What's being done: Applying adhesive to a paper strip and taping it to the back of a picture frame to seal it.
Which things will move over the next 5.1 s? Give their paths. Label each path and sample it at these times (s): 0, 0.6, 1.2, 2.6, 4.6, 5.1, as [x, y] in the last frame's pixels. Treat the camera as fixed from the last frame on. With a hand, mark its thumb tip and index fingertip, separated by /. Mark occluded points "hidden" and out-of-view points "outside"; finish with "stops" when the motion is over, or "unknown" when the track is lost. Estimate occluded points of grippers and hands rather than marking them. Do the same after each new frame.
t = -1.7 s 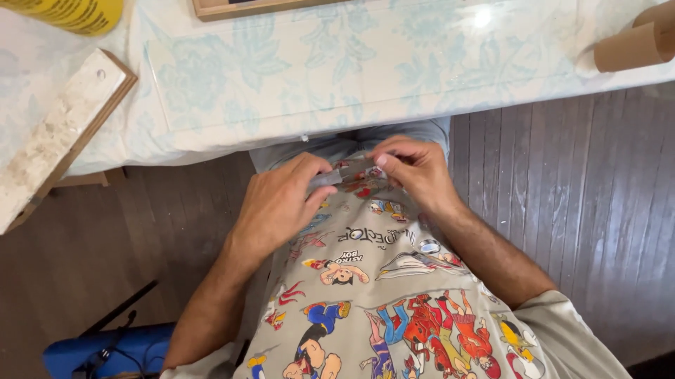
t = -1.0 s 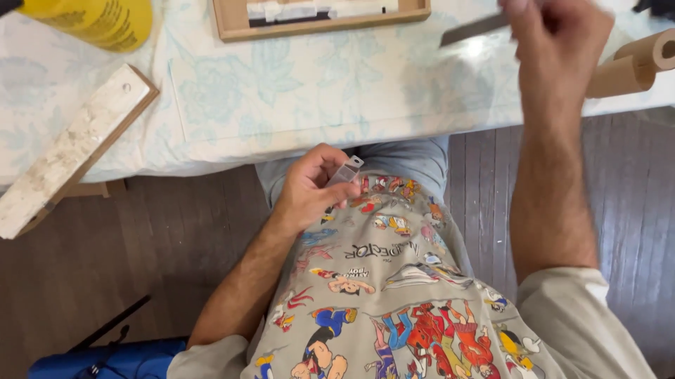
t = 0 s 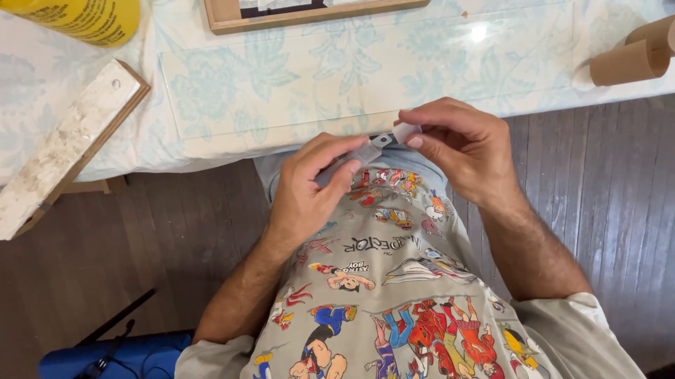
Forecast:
small plastic case cap: [406, 133] [388, 147] [390, 164] [386, 165] hidden hidden
metal utility blade: hidden hidden hidden hidden [674, 124] [628, 111]
left hand: [355, 160]/[364, 134] [362, 162]/[368, 141] [367, 171]/[369, 156] [371, 171]/[370, 153] [673, 80]/outside [643, 1]/outside
right hand: [406, 139]/[404, 118] [393, 158]/[389, 132] [396, 167]/[399, 152] [378, 180]/[384, 154] [656, 146]/outside [632, 132]/[644, 116]

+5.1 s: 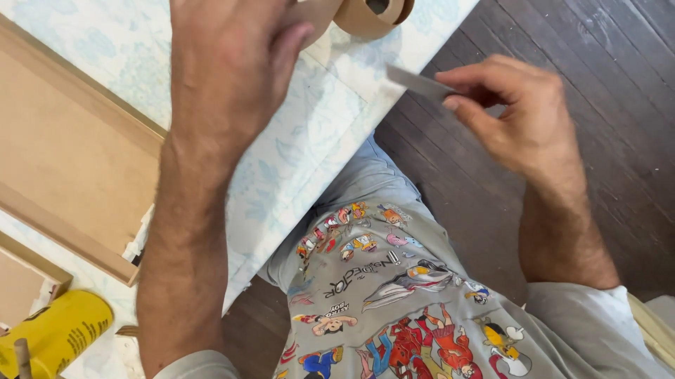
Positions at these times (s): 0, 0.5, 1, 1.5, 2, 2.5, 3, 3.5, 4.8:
metal utility blade: [421, 84] [337, 37] [356, 39] [316, 64] [364, 58] [398, 43] hidden hidden hidden
brown paper tape roll: [371, 13] [371, 13] [371, 13] [371, 13] [371, 13] [371, 13] [371, 13] [379, 17] [356, 43]
brown paper strip: hidden hidden hidden hidden hidden hidden [356, 55] [228, 124] hidden
left hand: [306, 31]/[281, 15] [378, 134]/[380, 111] [378, 149]/[380, 140] [368, 76]/[338, 26] [403, 90]/[395, 19] [420, 77]/outside [362, 41]/[350, 23] [199, 103]/[183, 87] [350, 181]/[348, 185]
right hand: [444, 98]/[441, 77] [402, 60]/[421, 75] [426, 63]/[452, 82] [404, 72]/[431, 92] [433, 73]/[477, 91] [465, 45]/[517, 66] outside [298, 36]/[302, 27] [355, 181]/[349, 170]

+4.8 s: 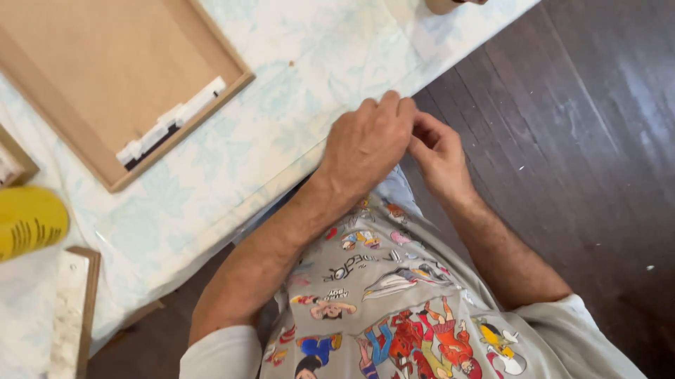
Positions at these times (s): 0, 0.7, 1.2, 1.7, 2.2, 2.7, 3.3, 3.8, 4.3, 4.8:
brown paper strip: hidden hidden [413, 86] [384, 59] [391, 76] [459, 161] [206, 179] [203, 176] [208, 172] [202, 177]
left hand: [399, 119]/[398, 121] [402, 110]/[394, 114] [412, 64]/[386, 59] outside [382, 48]/[366, 47] [416, 169]/[415, 173] [153, 222]/[148, 236] [130, 229]/[145, 225] [173, 236]/[171, 209] [199, 218]/[161, 209]
right hand: [392, 134]/[388, 122] [415, 126]/[398, 114] [417, 106]/[431, 95] [411, 114]/[422, 95] [398, 106]/[408, 101] [485, 149]/[493, 140] [264, 129]/[264, 115] [276, 121]/[271, 109] [275, 122]/[270, 113] [267, 150]/[245, 128]

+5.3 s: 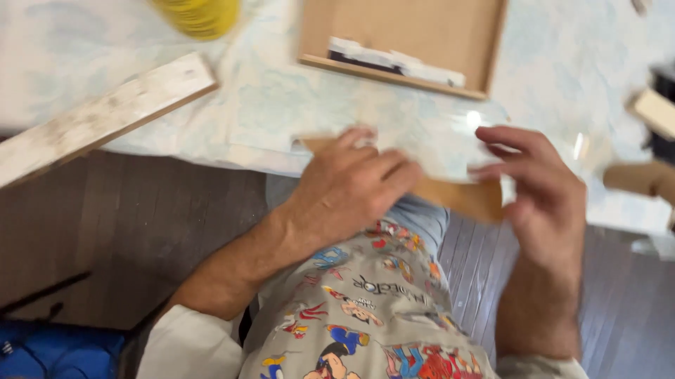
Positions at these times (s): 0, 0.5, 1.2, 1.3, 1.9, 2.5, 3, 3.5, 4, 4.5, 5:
brown paper strip: [427, 187] [412, 212] [397, 237] [417, 201] [399, 183] [388, 162] [400, 147] [405, 135] [400, 127] [408, 134] [397, 134]
left hand: [403, 163]/[410, 172] [349, 253]/[346, 221] [359, 234]/[353, 235] [375, 229]/[384, 234] [364, 169]/[383, 162] [308, 136]/[321, 122] [307, 116]/[317, 121] [315, 114]/[323, 110] [320, 110]/[318, 122] [379, 145]/[380, 141] [329, 154]/[343, 138]
right hand: [518, 210]/[476, 175] [331, 235]/[349, 231] [417, 270]/[424, 228] [403, 259]/[408, 230] [441, 195]/[430, 197] [469, 193]/[454, 186] [477, 168]/[475, 160] [479, 157]/[491, 137] [475, 162]/[464, 159] [478, 161]/[461, 155] [480, 166]/[464, 161]

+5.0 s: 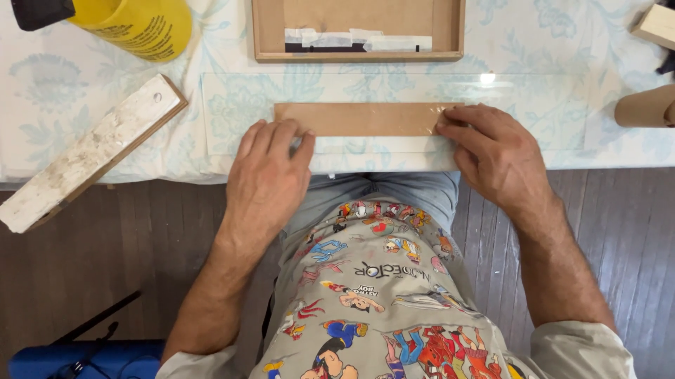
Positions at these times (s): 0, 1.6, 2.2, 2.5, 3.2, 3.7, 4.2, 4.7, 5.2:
brown paper strip: [364, 119] [313, 143] [337, 120] [347, 120] [359, 120] [323, 137] [331, 122] [362, 118] [363, 118]
black foam brush with wooden handle: [46, 11] hidden [318, 73] [330, 124] [451, 135] [427, 90] [344, 111] [480, 103] [503, 104]
left hand: [300, 152]/[310, 134] [280, 152]/[286, 140] [275, 160]/[285, 144] [274, 166]/[290, 141] [274, 166]/[290, 138] [275, 163]/[290, 139] [275, 164]/[290, 141] [265, 170]/[292, 140] [267, 169]/[292, 140]
right hand: [458, 134]/[441, 132] [187, 18]/[193, 36] [386, 98]/[391, 98] [386, 118]/[388, 107] [480, 131]/[477, 126] [485, 97]/[479, 115] [368, 102]/[364, 103] [503, 99]/[493, 95] [532, 97]/[522, 93]

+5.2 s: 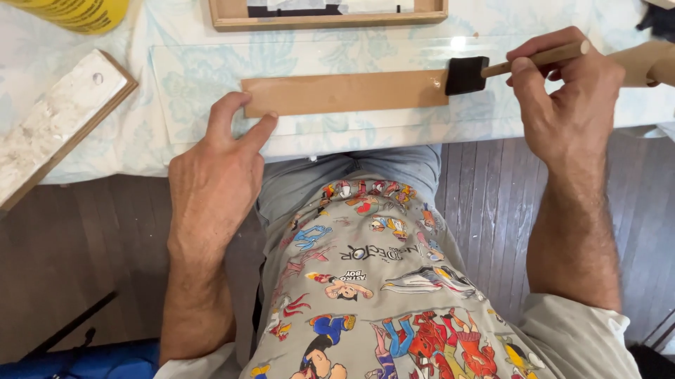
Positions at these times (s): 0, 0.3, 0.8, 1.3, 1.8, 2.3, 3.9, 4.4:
brown paper strip: [346, 92] [323, 104] [322, 95] [345, 94] [334, 95] [287, 108] [313, 107] [355, 101]
black foam brush with wooden handle: [501, 68] [380, 53] [384, 73] [477, 64] [500, 51] [312, 93] [331, 26] [448, 68]
left hand: [243, 155]/[269, 121] [250, 148]/[265, 119] [253, 149]/[267, 121] [246, 152]/[267, 123] [255, 149]/[266, 121] [251, 149]/[266, 124] [242, 128]/[259, 105] [251, 131]/[267, 106]
right hand: [526, 59]/[515, 55] [399, 57]/[383, 58] [396, 64]/[388, 63] [499, 56]/[486, 53] [518, 46]/[502, 46] [312, 89]/[312, 86] [357, 30]/[355, 40] [457, 61]/[451, 63]

